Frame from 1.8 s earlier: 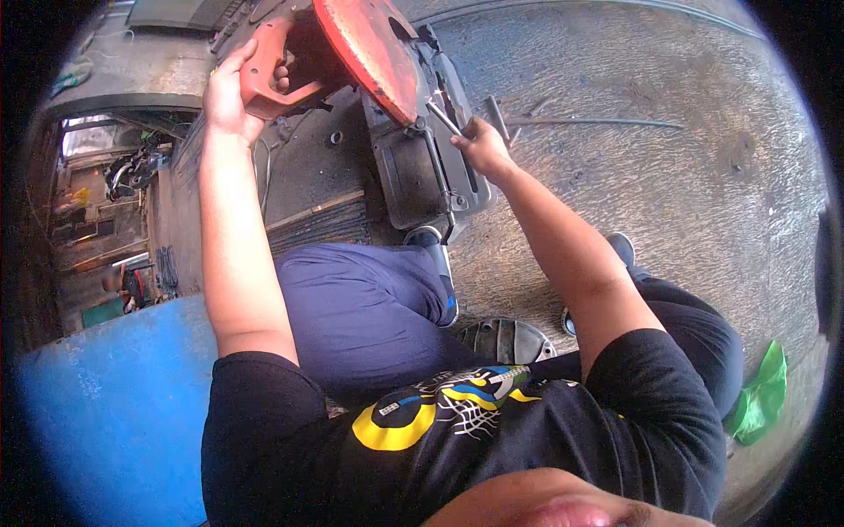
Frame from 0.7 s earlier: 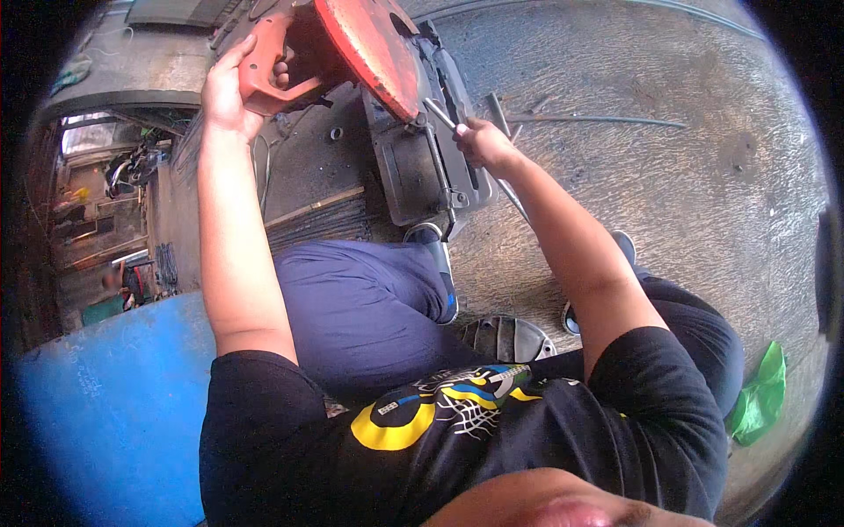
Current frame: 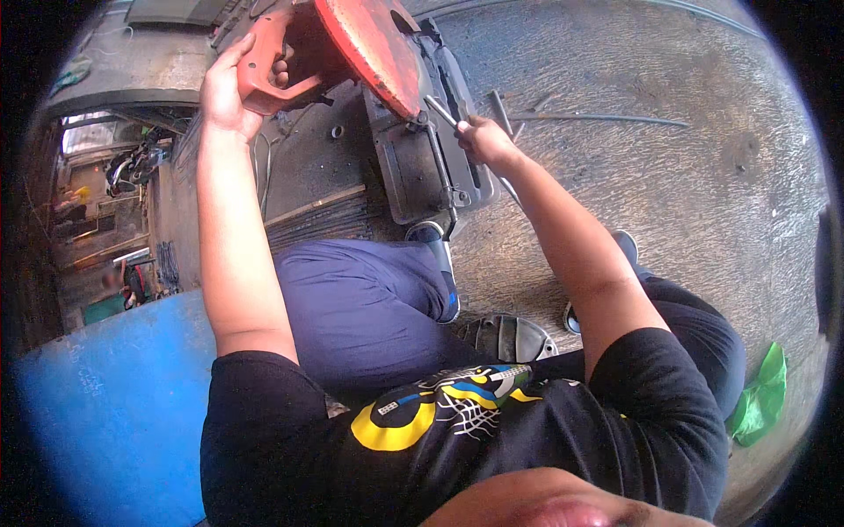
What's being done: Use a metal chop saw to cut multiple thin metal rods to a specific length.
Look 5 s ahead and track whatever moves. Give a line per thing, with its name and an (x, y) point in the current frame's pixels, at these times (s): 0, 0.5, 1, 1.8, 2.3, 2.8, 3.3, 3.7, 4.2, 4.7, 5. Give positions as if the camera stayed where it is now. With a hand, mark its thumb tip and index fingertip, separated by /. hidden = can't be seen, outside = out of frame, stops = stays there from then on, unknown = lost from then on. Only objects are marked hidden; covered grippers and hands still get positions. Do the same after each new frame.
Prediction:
short steel rod: (473, 142) (473, 139) (473, 139) (467, 148) (468, 142) (469, 158) (473, 153) (525, 95) (517, 70) stops
right hand: (457, 124)/(457, 134) (454, 125)/(460, 134) (450, 131)/(466, 131) (447, 128)/(449, 137) (445, 131)/(458, 134) (447, 123)/(444, 141) (447, 126)/(455, 138) (470, 93)/(480, 91) (465, 85)/(473, 80) stops

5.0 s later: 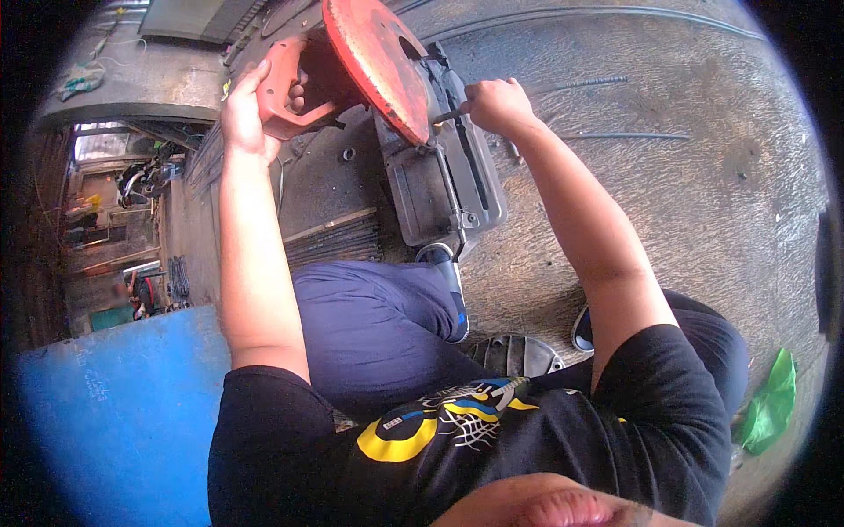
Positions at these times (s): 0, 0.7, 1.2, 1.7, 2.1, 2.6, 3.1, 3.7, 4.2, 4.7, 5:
short steel rod: (517, 95) (516, 98) (520, 96) (519, 95) (518, 95) (528, 52) (414, 134) (408, 197) (439, 154) outside (383, 0)
left hand: (263, 62)/(285, 62) (263, 64)/(284, 60) (264, 64)/(286, 61) (265, 63)/(288, 60) (265, 62)/(288, 60) (272, 50)/(294, 48) (183, 92)/(196, 72) (116, 202)/(118, 125) (124, 186)/(145, 134) (537, 237)/(556, 130) (270, 62)/(345, 19)
right hand: (467, 109)/(475, 105) (466, 108)/(474, 105) (467, 112)/(474, 108) (467, 111)/(475, 106) (466, 110)/(475, 106) (514, 18)/(503, 45) outside/(326, 18) outside/(348, 104) outside/(379, 51) unknown

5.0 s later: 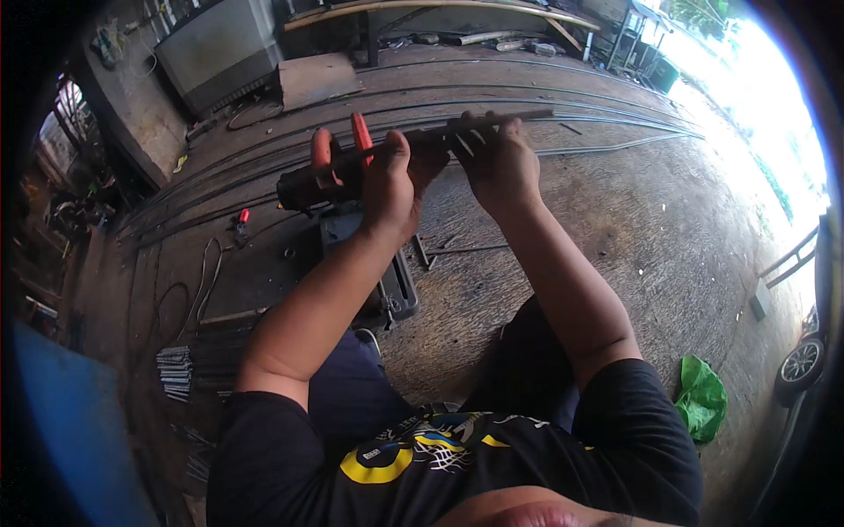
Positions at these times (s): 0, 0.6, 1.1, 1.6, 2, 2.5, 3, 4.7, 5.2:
short steel rod: (442, 133) (413, 176) (428, 200) (421, 275) (417, 282) (415, 283) (417, 280) (445, 205) (438, 208)
left hand: (397, 134)/(423, 134) (425, 178)/(415, 183) (361, 141)/(348, 142) (316, 138)/(326, 145) stops
right hand: (514, 116)/(491, 117) (432, 182)/(423, 185) (431, 190)/(423, 195) (420, 265)/(416, 271) (413, 269)/(408, 275) (407, 268)/(407, 275) (412, 263)/(409, 270) (421, 210)/(428, 207) (415, 212)/(421, 211)

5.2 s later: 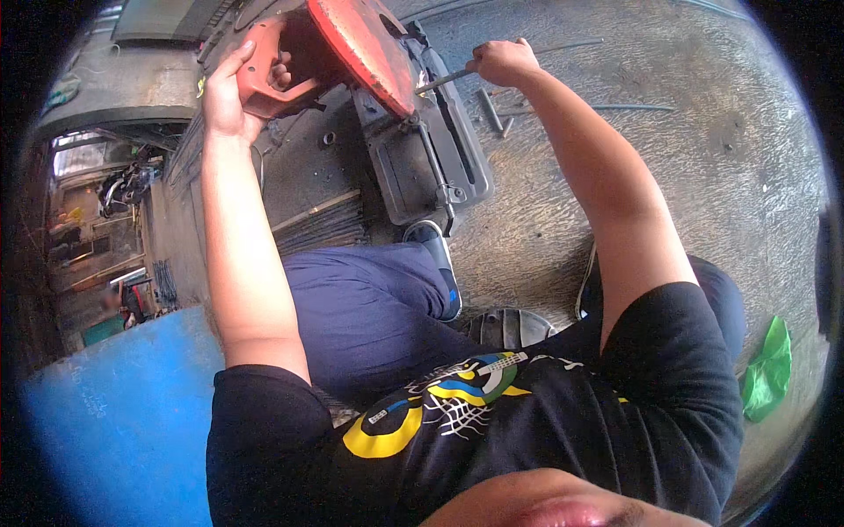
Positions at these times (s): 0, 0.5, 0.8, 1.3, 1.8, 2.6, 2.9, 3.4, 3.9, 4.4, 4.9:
short steel rod: (504, 58) (503, 60) (503, 59) (505, 59) (516, 63) (477, 68) (532, 65) (504, 67) (501, 64) (500, 60) (505, 101)
right hand: (469, 68)/(479, 63) (469, 66)/(477, 63) (469, 68)/(479, 66) (468, 67)/(477, 63) (493, 47)/(497, 63) (474, 30)/(463, 57) (482, 49)/(493, 61) (459, 77)/(472, 79) (456, 74)/(469, 74) (457, 72)/(469, 72) (459, 83)/(475, 98)

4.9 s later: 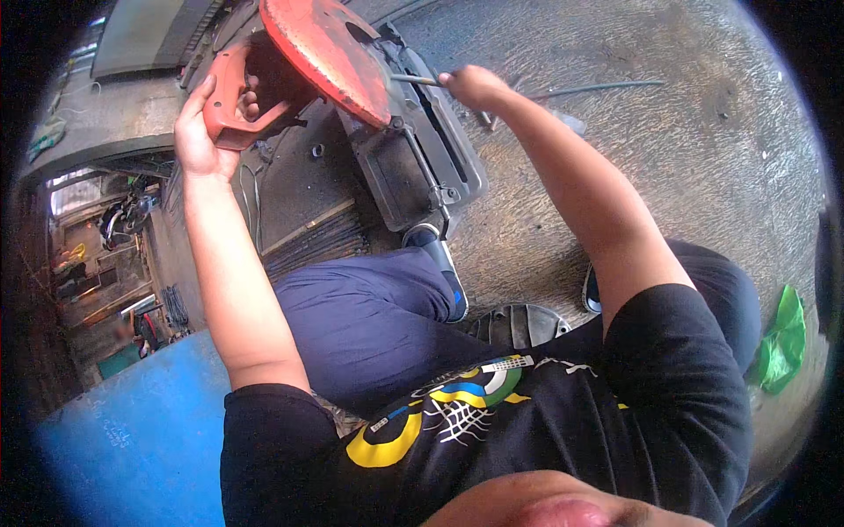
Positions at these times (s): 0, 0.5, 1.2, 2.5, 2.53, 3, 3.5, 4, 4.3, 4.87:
short steel rod: (488, 94) (454, 179) (462, 166) (466, 162) (466, 162) (469, 160) (468, 150) stops
right hand: (438, 81)/(457, 94) (426, 137)/(432, 157) (429, 127)/(433, 152) (425, 132)/(434, 141) (425, 132)/(434, 141) (427, 135)/(437, 128) (431, 132)/(440, 123) (432, 131)/(434, 135) (429, 129)/(434, 132) (430, 122)/(432, 125)

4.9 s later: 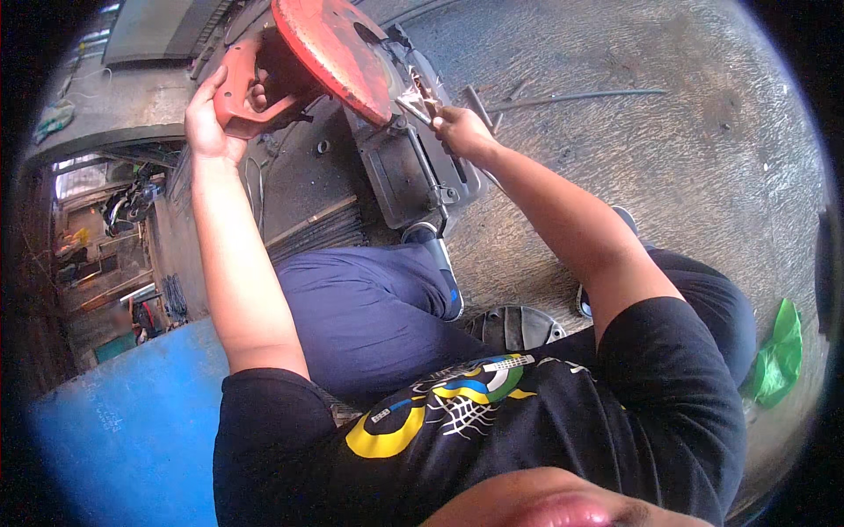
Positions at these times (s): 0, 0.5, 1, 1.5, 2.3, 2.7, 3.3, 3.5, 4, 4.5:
short steel rod: (464, 152) (469, 141) (468, 148) (465, 155) (465, 104) (220, 122) (260, 79) (211, 101) (210, 189) hidden
left hand: (220, 71)/(247, 61) (221, 70)/(249, 60) (221, 71)/(248, 58) (220, 72)/(248, 60) (210, 67)/(177, 74) (435, 238)/(452, 197) (367, 176)/(390, 126) (76, 220)/(85, 114) unknown
right hand: (432, 123)/(434, 125) (429, 127)/(441, 121) (433, 128)/(435, 128) (432, 124)/(429, 131) (452, 28)/(438, 47) unknown

